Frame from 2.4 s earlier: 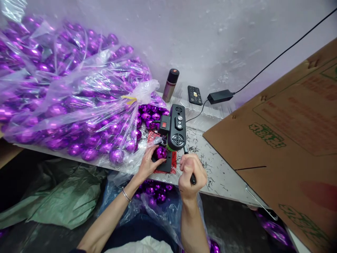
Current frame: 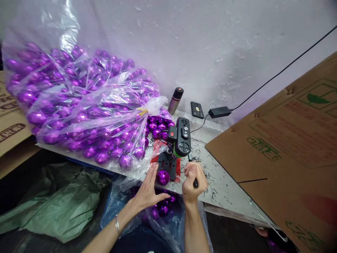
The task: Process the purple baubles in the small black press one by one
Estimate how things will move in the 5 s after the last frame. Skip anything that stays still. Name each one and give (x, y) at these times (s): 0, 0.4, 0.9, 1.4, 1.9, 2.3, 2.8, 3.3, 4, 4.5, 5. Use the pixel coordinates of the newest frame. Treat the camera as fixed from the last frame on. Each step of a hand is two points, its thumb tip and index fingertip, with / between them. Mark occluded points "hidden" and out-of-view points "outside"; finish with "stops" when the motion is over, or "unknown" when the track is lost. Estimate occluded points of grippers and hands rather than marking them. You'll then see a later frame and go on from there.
black press lever handle: (195, 181) (191, 182) (198, 177) (197, 180) (191, 183) (185, 185) (182, 185) (193, 182) (191, 182) (197, 178) (198, 178)
shiny purple bauble: hidden hidden (155, 157) (168, 161) (169, 161) (169, 163) (169, 162) (166, 187) hidden hidden hidden
shiny purple bauble: hidden hidden hidden hidden hidden hidden hidden hidden (148, 146) (149, 138) (163, 158)
left hand: (167, 187)/(159, 163) (161, 133)/(155, 128) (156, 156)/(155, 148) (170, 166)/(166, 154) (171, 167)/(168, 155) (172, 167)/(168, 155) (171, 167)/(168, 155) (164, 181)/(159, 161) (148, 151)/(150, 138) (153, 142)/(151, 135) (165, 160)/(160, 152)
right hand: (192, 166)/(185, 176) (190, 169)/(183, 179) (194, 161)/(187, 174) (192, 164)/(185, 173) (188, 170)/(181, 177) (185, 176)/(177, 180) (183, 177)/(176, 181) (191, 167)/(184, 177) (188, 169)/(182, 178) (193, 163)/(186, 174) (193, 161)/(188, 175)

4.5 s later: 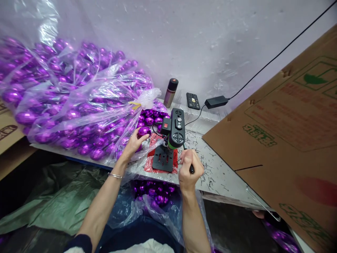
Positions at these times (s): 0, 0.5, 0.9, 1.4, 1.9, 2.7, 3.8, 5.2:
black press lever handle: (191, 168) (192, 168) (192, 169) (191, 170) (181, 176) (181, 176) (186, 172) (190, 171)
shiny purple bauble: (144, 133) (160, 152) (164, 154) (166, 155) (166, 156) (166, 155) hidden hidden
shiny purple bauble: hidden (137, 146) (137, 146) (137, 146) (137, 146) (137, 146) (140, 144) (166, 155)
left hand: (149, 136)/(146, 130) (162, 153)/(157, 146) (166, 159)/(162, 148) (168, 161)/(164, 149) (167, 161)/(164, 149) (168, 161)/(165, 149) (138, 149)/(143, 139) (168, 161)/(165, 149)
right hand: (187, 154)/(180, 165) (186, 152)/(182, 165) (186, 154)/(181, 165) (186, 155)/(180, 165) (180, 166)/(173, 172) (181, 169)/(174, 172) (184, 158)/(177, 168) (186, 157)/(179, 166)

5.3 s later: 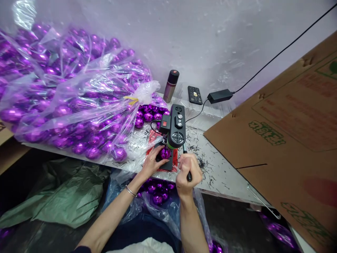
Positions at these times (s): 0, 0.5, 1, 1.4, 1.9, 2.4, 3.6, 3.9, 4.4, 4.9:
black press lever handle: (189, 175) (181, 178) (181, 176) (191, 172) (187, 174) (186, 175) (193, 173) (192, 173) (181, 178) (181, 178)
shiny purple bauble: (138, 123) (138, 123) (138, 123) (138, 123) (138, 123) (141, 123) (164, 151) stops
left hand: (168, 159)/(165, 147) (168, 160)/(166, 147) (168, 159)/(166, 147) (168, 159)/(164, 146) (153, 159)/(155, 148) (143, 129)/(142, 120) (166, 157)/(163, 145) stops
right hand: (185, 160)/(177, 169) (181, 168)/(173, 172) (179, 169)/(173, 172) (188, 158)/(180, 167) (185, 160)/(177, 168) (185, 160)/(178, 171) (188, 156)/(181, 167) (187, 157)/(180, 167) (181, 166)/(173, 172) (180, 169)/(174, 173)

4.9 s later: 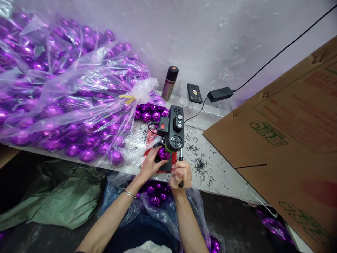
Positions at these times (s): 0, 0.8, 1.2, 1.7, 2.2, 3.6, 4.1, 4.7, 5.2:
black press lever handle: (181, 181) (183, 180) (188, 178) (185, 179) (187, 178) (180, 180) (179, 179) (191, 177) (185, 179)
shiny purple bauble: (164, 153) (163, 154) (164, 182) hidden hidden hidden hidden hidden hidden
shiny purple bauble: hidden hidden hidden hidden (140, 128) (163, 153) (164, 153) (163, 157) hidden
left hand: (166, 159)/(163, 147) (166, 158)/(163, 146) (166, 191)/(169, 175) (150, 119)/(148, 111) (145, 128)/(138, 120) (166, 157)/(162, 146) (166, 157)/(163, 146) (166, 162)/(163, 150) (139, 141)/(137, 132)
right hand: (180, 172)/(172, 175) (183, 168)/(175, 174) (187, 162)/(178, 171) (182, 165)/(175, 175) (185, 163)/(177, 173) (179, 169)/(172, 175) (179, 171)/(171, 174) (186, 163)/(178, 171) (183, 165)/(175, 175)

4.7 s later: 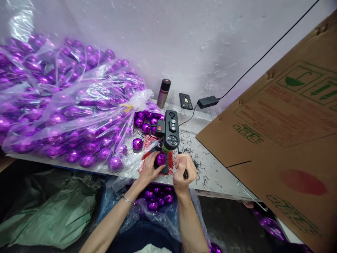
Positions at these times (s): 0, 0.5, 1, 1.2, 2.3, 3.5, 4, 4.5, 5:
black press lever handle: (185, 173) (181, 175) (179, 175) (180, 175) (186, 173) (177, 178) (177, 178) (187, 170) (182, 175)
shiny purple bauble: (137, 144) (137, 142) (136, 133) (138, 134) (160, 156) (161, 157) (161, 157) (160, 159) hidden
left hand: (163, 164)/(160, 153) (137, 145)/(135, 137) (142, 128)/(142, 131) (142, 129)/(141, 129) (162, 162)/(158, 150) (163, 163)/(159, 151) (163, 162)/(160, 151) (162, 165)/(158, 151) (147, 159)/(153, 152)
right hand: (181, 160)/(174, 168) (178, 163)/(172, 172) (177, 164)/(172, 173) (177, 164)/(171, 173) (181, 158)/(175, 168) (177, 170)/(170, 175) (175, 171)/(169, 175) (183, 157)/(176, 167) (180, 162)/(173, 172)

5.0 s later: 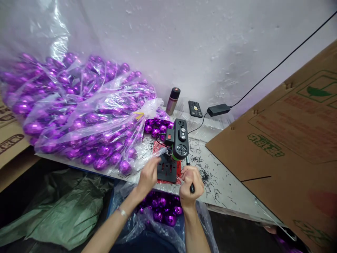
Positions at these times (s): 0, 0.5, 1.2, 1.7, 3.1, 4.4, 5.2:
shiny purple bauble: hidden hidden (161, 161) (168, 163) (169, 165) hidden hidden
left hand: (155, 166)/(162, 159) (158, 137)/(156, 131) (165, 166)/(160, 156) (171, 169)/(167, 157) (172, 170)/(167, 158) (161, 193)/(165, 189) (153, 134)/(148, 130)
right hand: (189, 172)/(182, 183) (189, 171)/(182, 181) (190, 169)/(183, 179) (190, 171)/(183, 180) (185, 181)/(177, 184) (189, 172)/(181, 179) (188, 171)/(182, 182)

